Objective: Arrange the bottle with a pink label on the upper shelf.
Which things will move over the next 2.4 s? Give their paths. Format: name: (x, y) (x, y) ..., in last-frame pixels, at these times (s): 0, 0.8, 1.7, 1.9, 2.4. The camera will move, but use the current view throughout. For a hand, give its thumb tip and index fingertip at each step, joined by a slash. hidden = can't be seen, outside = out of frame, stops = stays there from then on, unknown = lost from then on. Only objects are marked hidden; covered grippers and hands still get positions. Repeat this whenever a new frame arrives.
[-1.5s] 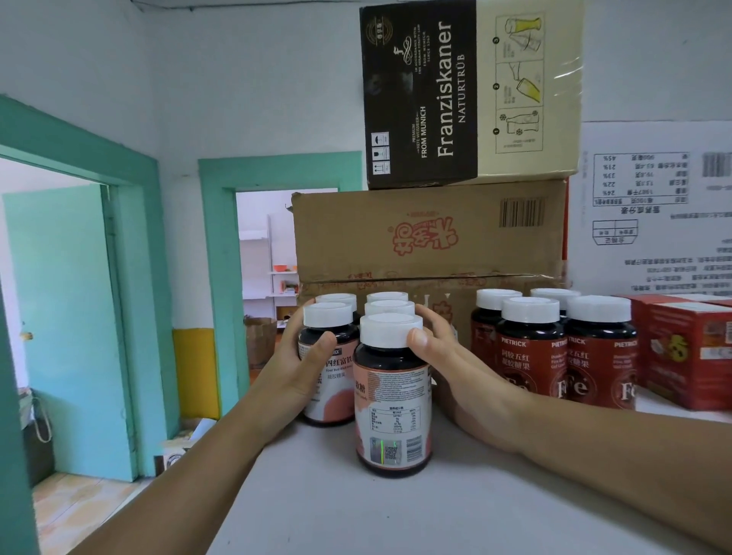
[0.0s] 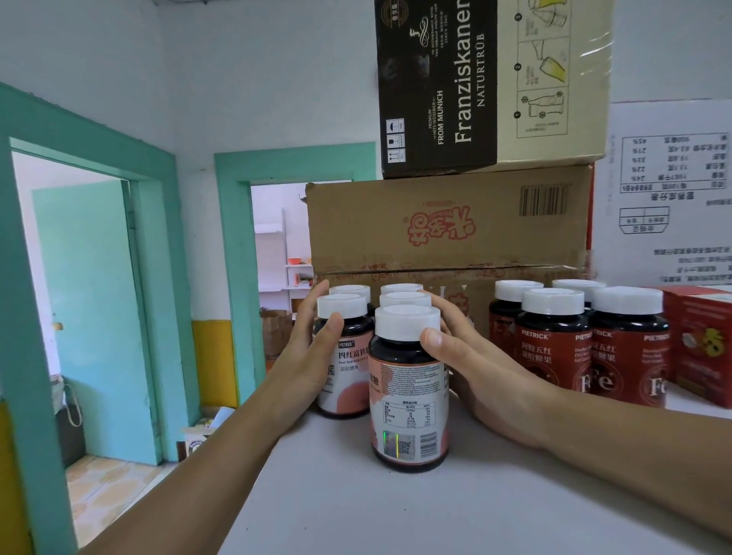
left hand: (342, 316)/(334, 275) (339, 316)/(336, 274) (353, 336)/(327, 254) (395, 398)/(367, 274) (413, 407)/(385, 295)
right hand: (429, 352)/(401, 289) (429, 346)/(404, 294) (432, 324)/(408, 285) (432, 309)/(396, 292) (428, 309)/(396, 297)

